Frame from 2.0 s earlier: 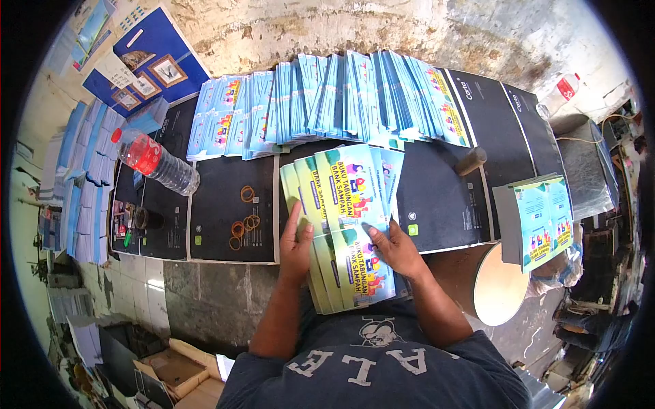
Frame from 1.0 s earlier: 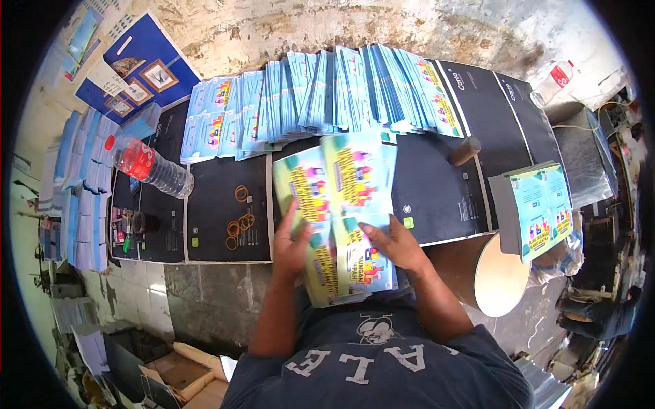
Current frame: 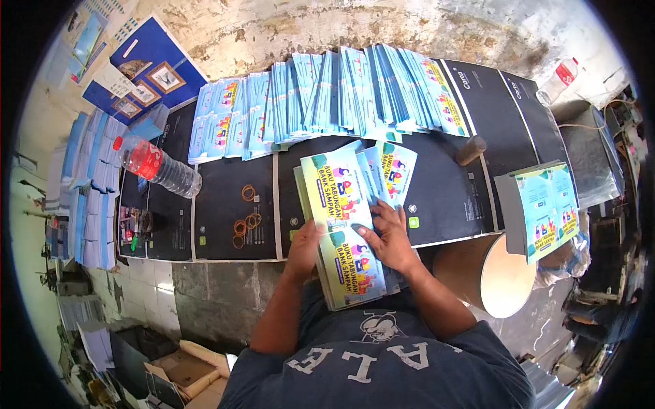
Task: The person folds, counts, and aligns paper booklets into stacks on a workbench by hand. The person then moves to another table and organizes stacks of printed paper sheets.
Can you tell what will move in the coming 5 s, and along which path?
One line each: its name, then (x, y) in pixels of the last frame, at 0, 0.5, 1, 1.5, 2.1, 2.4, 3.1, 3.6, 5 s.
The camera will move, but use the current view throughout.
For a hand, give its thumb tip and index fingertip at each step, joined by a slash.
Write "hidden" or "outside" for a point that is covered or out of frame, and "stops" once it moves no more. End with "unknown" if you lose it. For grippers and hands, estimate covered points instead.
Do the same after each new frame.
left hand: (325, 227)/(330, 217) (270, 223)/(278, 219) (271, 219)/(281, 215) (306, 220)/(313, 220) (318, 224)/(329, 221) (318, 223)/(333, 222) (312, 223)/(320, 219) (322, 224)/(327, 217) (321, 217)/(322, 215)
right hand: (358, 232)/(363, 222) (366, 231)/(373, 206) (369, 228)/(370, 214) (363, 232)/(364, 224) (365, 230)/(365, 222) (367, 230)/(366, 223) (369, 226)/(374, 213) (373, 225)/(377, 217) (373, 220)/(377, 222)

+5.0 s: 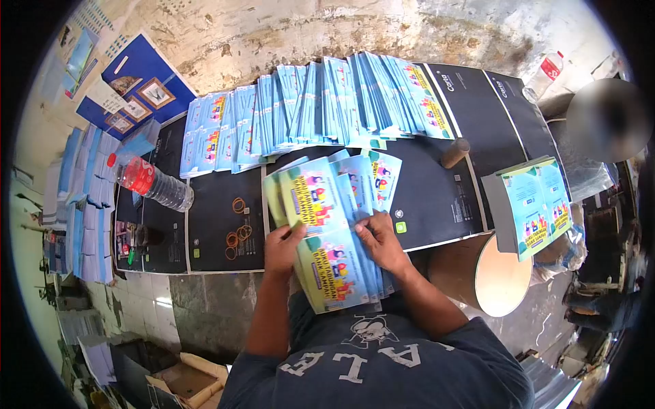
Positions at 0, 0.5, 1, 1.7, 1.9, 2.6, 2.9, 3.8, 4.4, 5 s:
left hand: (308, 226)/(310, 224) (275, 240)/(269, 217) (255, 234)/(247, 208) (262, 228)/(249, 202) (301, 224)/(287, 202) (314, 236)/(320, 233) (254, 235)/(266, 229) (293, 226)/(290, 211) (268, 235)/(272, 228) (296, 232)/(299, 224)
right hand: (358, 227)/(363, 229) (350, 247)/(353, 221) (353, 230)/(355, 208) (347, 242)/(343, 221) (346, 237)/(346, 232) (346, 239)/(347, 230) (349, 237)/(352, 225) (354, 228)/(348, 226) (348, 243)/(345, 215) (352, 235)/(348, 230)

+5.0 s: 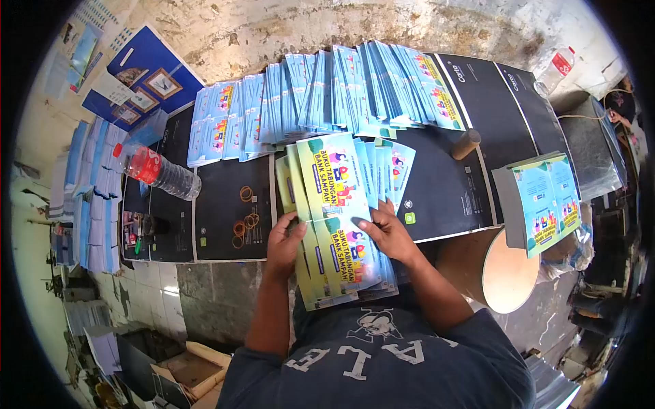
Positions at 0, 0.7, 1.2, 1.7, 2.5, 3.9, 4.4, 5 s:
left hand: (303, 221)/(306, 213) (272, 223)/(274, 212) (248, 224)/(252, 214) (311, 216)/(316, 212) (311, 218)/(312, 210) (288, 222)/(288, 209) (288, 213)/(275, 191) (300, 214)/(294, 199)
right hand: (360, 225)/(356, 220) (359, 224)/(358, 217) (358, 225)/(358, 214) (353, 231)/(354, 211) (357, 231)/(354, 211) (358, 227)/(359, 207) stops

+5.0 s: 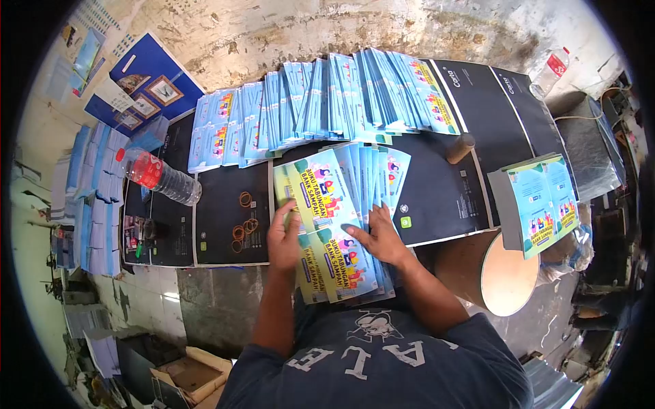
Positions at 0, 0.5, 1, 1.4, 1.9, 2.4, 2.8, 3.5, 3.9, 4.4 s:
stack of blue and green booklets: (333, 225) (342, 223) (337, 225) (338, 220) (337, 223) (311, 224) (318, 225) (312, 228) (335, 221) (349, 209)
left hand: (298, 218)/(292, 204) (327, 225)/(308, 199) (290, 216)/(284, 204) (305, 219)/(294, 204) (299, 223)/(291, 205) (307, 221)/(296, 204) (312, 221)/(297, 204) (290, 260)/(285, 257) (353, 259)/(348, 247) (345, 235)/(338, 191)
right hand: (346, 232)/(357, 215) (350, 231)/(362, 221) (351, 237)/(355, 215) (340, 249)/(358, 211) (369, 168)/(379, 150) (301, 198)/(313, 159) (304, 197)/(299, 174) (330, 229)/(358, 204) (344, 247)/(354, 213) (385, 222)/(370, 187)

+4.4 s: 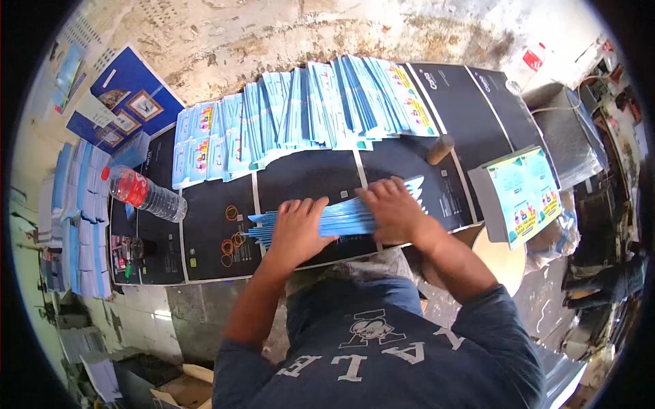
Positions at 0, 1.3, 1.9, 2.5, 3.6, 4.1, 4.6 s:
stack of blue and green booklets: (336, 217) (342, 226) (330, 224) (352, 228) (344, 215) (352, 228) (349, 221)
left hand: (334, 242)/(324, 200) (348, 234)/(333, 227) (345, 244)/(335, 198) (290, 258)/(282, 223) (299, 239)/(272, 196) (306, 252)/(289, 222) (308, 254)/(294, 224)
right hand: (371, 226)/(355, 194) (402, 224)/(400, 205) (373, 236)/(394, 179) (403, 227)/(407, 204) (395, 231)/(393, 209) (407, 221)/(407, 192) (326, 243)/(329, 190)

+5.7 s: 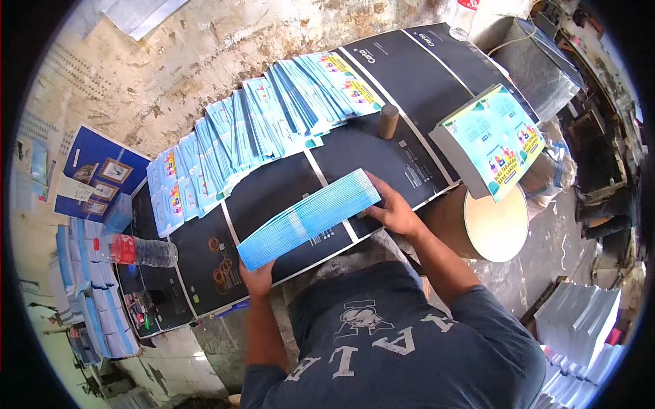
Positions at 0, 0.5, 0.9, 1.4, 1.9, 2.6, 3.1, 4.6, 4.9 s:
stack of blue and green booklets: (309, 219) (298, 214) (288, 239) (288, 244) (273, 236) (278, 236) (292, 228) (190, 264) (182, 258)
fanned row of blue booklets: (258, 125) (258, 125) (258, 125) (258, 125) (258, 125) (258, 125) (258, 125) (231, 146) (226, 147)
left hand: (276, 254)/(260, 239) (258, 235)/(243, 224) (244, 203)/(232, 199) (259, 212)/(242, 200) (246, 197)/(235, 197) (245, 198)/(235, 199) (201, 254)/(192, 241) (201, 294)/(197, 294) (191, 287)/(186, 285)
right hand: (363, 214)/(365, 172) (354, 212)/(352, 195) (333, 291)/(337, 281) (225, 218)/(217, 189) (253, 261)/(234, 223) (304, 263)/(293, 232) (314, 225)/(300, 213) (274, 93)/(306, 93) (262, 98)/(294, 99)

